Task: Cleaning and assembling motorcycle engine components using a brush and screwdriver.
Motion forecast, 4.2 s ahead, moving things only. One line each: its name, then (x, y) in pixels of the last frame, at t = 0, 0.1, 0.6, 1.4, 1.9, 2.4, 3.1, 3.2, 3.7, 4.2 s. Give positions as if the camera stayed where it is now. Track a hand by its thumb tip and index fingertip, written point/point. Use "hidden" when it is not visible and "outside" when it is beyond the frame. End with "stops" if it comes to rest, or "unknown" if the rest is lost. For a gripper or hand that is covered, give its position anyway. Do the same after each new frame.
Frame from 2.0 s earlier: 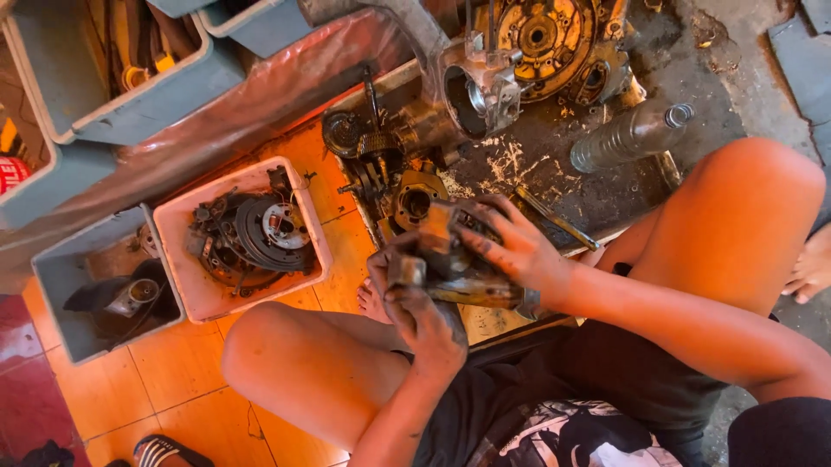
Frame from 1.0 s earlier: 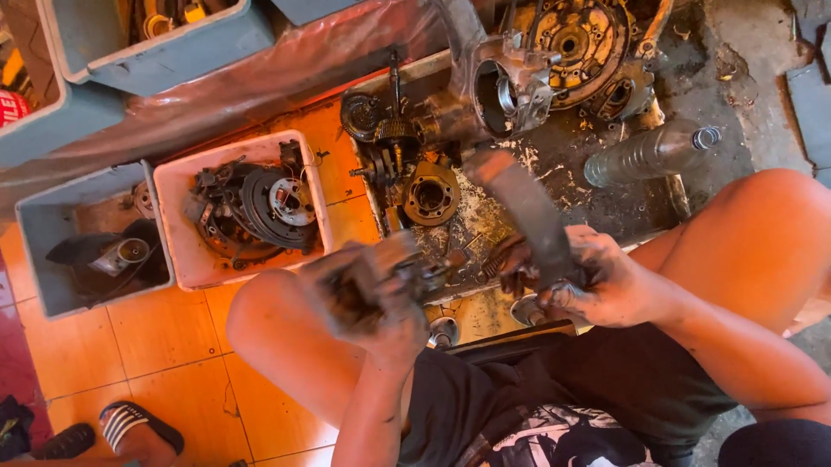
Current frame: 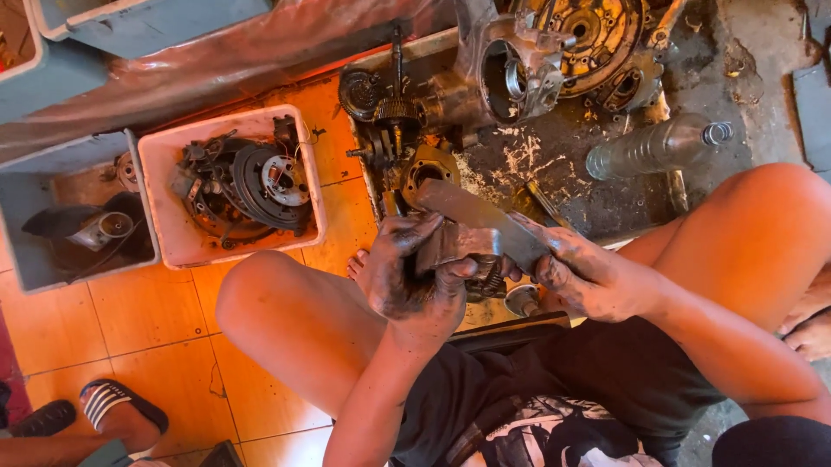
curved brake shoe with dark lining: (483, 218) (484, 213) (465, 212) (478, 217) (486, 198) (482, 219) (459, 261) (457, 258) (448, 291) (437, 287)
curved metal brake shoe: (457, 246) (460, 246) (465, 250) (472, 267) (442, 236) (427, 213) (418, 225) (418, 225) (406, 269) (400, 246)
left hand: (478, 255)/(433, 224) (481, 258)/(437, 224) (487, 270)/(438, 228) (495, 299)/(456, 240) (444, 266)/(425, 243) (418, 236)/(411, 197) (384, 229)/(378, 206) (392, 229)/(384, 209) (344, 257)/(384, 226) (334, 201)/(400, 190)
right hand: (540, 268)/(507, 269) (542, 272)/(505, 268) (558, 280)/(524, 244) (541, 273)/(528, 208) (516, 264)/(540, 205) (505, 256)/(504, 218) (501, 265)/(475, 246) (494, 259)/(473, 235) (480, 282)/(565, 224) (500, 282)/(496, 220)

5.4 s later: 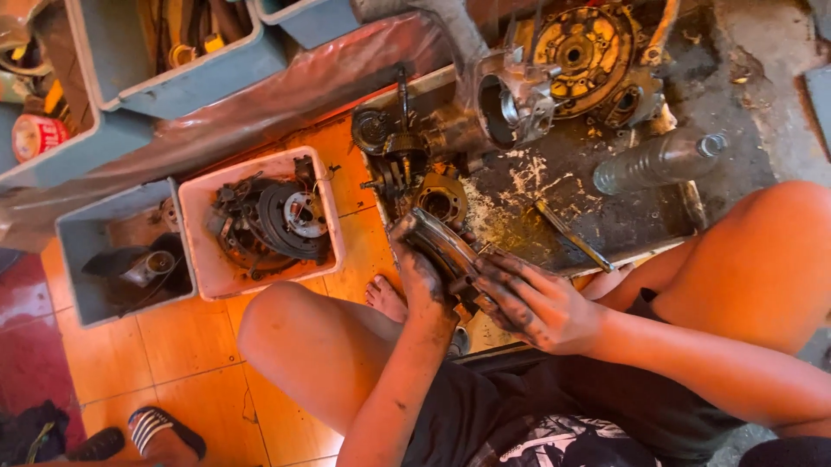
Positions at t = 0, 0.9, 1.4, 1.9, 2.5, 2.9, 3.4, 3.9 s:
curved brake shoe with dark lining: (448, 246) (485, 254) (490, 254) (482, 248) (503, 252) (517, 247) (485, 257) (372, 231)
curved metal brake shoe: (431, 259) (465, 261) (467, 266) (460, 267) (471, 259) (485, 248) (462, 256) (356, 247)
left hand: (402, 220)/(458, 219) (482, 225)/(465, 199) (474, 237)/(446, 185) (467, 226)/(454, 200) (502, 245)/(492, 236) (524, 239)/(507, 221) (478, 233)/(475, 233) (353, 217)/(347, 217)
right hand: (483, 308)/(472, 285) (511, 314)/(496, 294) (516, 308)/(500, 298) (506, 313)/(499, 285) (497, 294)/(495, 266) (486, 261)/(495, 265) (491, 245)/(477, 246) (462, 229)/(474, 213)

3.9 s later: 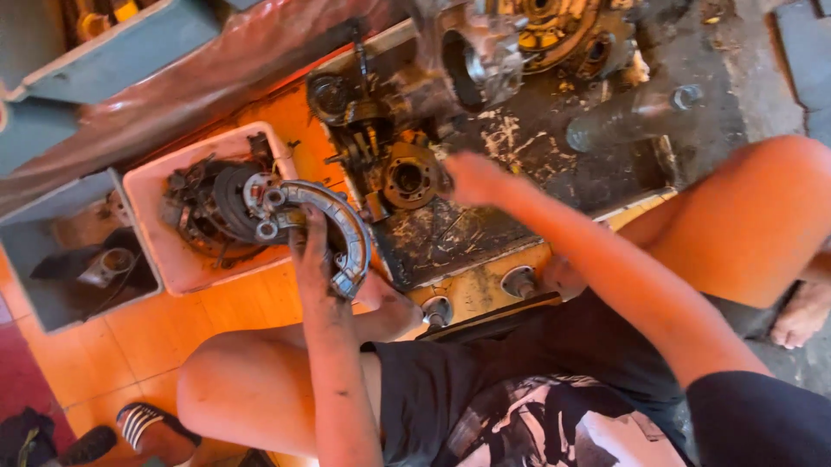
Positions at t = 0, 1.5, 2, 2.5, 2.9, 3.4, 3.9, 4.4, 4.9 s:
curved brake shoe with dark lining: (340, 218) (397, 233) (442, 264) (457, 271) (450, 273) (455, 278) (467, 272) (473, 295) (472, 281)
curved metal brake shoe: (325, 236) (385, 259) (418, 274) (433, 278) (428, 280) (434, 270) (440, 282) (449, 296) (444, 287)
long thin metal rod: hidden (498, 233) (499, 230) (487, 223) (458, 245) (509, 239) (487, 234) (478, 245) (493, 227)
left hand: (316, 206)/(312, 204) (372, 223)/(374, 252) (433, 259)/(437, 242) (450, 248)/(446, 258) (454, 241)/(439, 239) (456, 250)/(450, 242) (459, 244)/(440, 239) (473, 262)/(460, 250) (479, 253)/(463, 237)
right hand: (436, 202)/(448, 184) (528, 223)/(522, 216) (551, 226)/(548, 221) (538, 225)/(547, 186) (504, 270)/(486, 240) (502, 252)/(487, 245) (487, 245)/(466, 230) (471, 250)/(469, 247) (495, 243)/(493, 217)

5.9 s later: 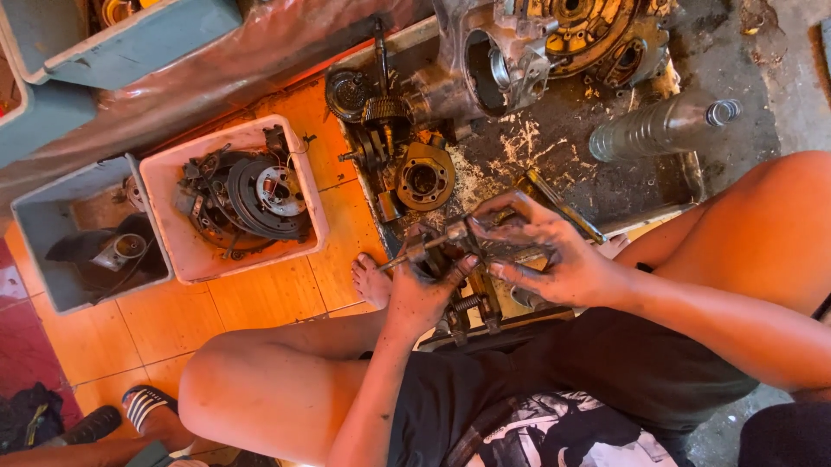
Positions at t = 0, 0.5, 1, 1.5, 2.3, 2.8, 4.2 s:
curved brake shoe with dark lining: (483, 285) (496, 297) (491, 275) (490, 276) (446, 161) (433, 138) (412, 140)
curved metal brake shoe: (453, 298) (466, 303) (471, 275) (474, 274) (429, 166) (431, 150) (410, 152)
long thin metal rod: (422, 248) (474, 246) (458, 229) (456, 240) (439, 124) hidden hidden
left hand: (476, 257)/(452, 248) (503, 267)/(482, 239) (515, 274)/(480, 232) (504, 289)/(476, 244) (424, 209)/(389, 190) (447, 237)/(425, 216) (269, 208)/(275, 210)
right hand: (492, 268)/(492, 232) (487, 257)/(467, 241) (471, 239)/(479, 210) (453, 257)/(464, 232) (430, 140)/(446, 127) (438, 123)/(449, 119) (220, 224)/(221, 219)

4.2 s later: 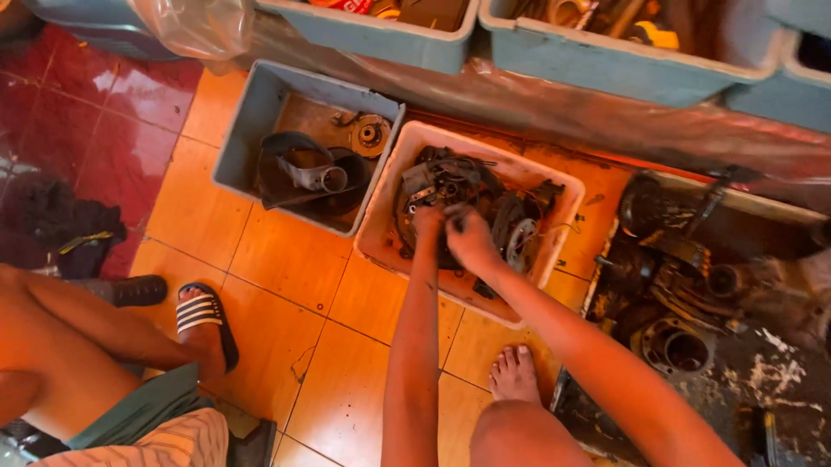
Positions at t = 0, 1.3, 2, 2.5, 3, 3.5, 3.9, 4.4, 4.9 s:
silver carburetor body: (435, 192) (439, 215) (455, 255) (479, 268) outside outside outside outside outside
left hand: (439, 210)/(440, 213) (438, 219)/(426, 233) (438, 270)/(432, 276) (464, 293)/(445, 298) outside outside outside/(768, 429) outside outside
right hand: (446, 224)/(444, 217) (445, 227)/(450, 223) (467, 271)/(467, 248) (512, 287)/(511, 254) outside outside outside outside outside/(714, 453)

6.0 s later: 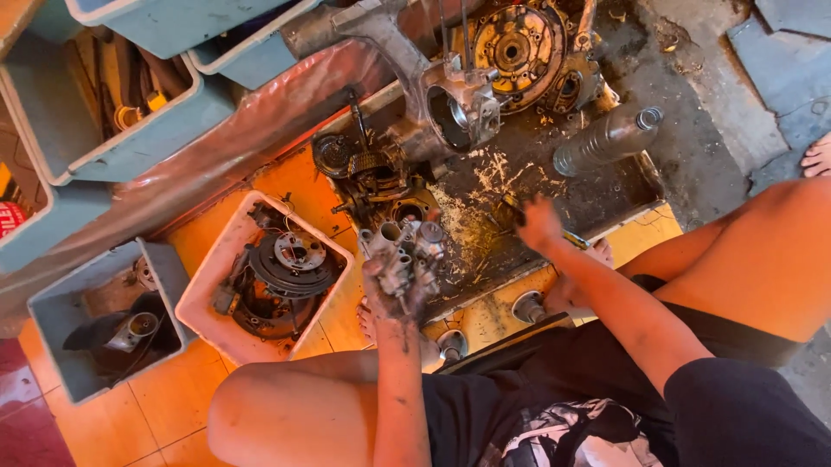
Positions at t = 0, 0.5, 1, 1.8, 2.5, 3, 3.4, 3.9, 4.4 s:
silver carburetor body: (403, 254) (408, 271) (365, 275) (373, 261) (470, 250) (477, 251) (481, 259) stops
left hand: (373, 223)/(403, 217) (367, 251)/(385, 241) (326, 261)/(349, 241) (326, 255)/(370, 230) (439, 259)/(435, 230) (444, 245)/(451, 226) (453, 275)/(445, 248) (450, 271)/(463, 254) (446, 245)/(445, 236)
right hand: (517, 229)/(526, 210) (540, 237)/(551, 211) (566, 231)/(585, 206) (420, 236)/(402, 202) (466, 272)/(466, 223) (483, 247)/(476, 224) (479, 251)/(466, 234) (494, 256)/(484, 257) (490, 251)/(478, 253)

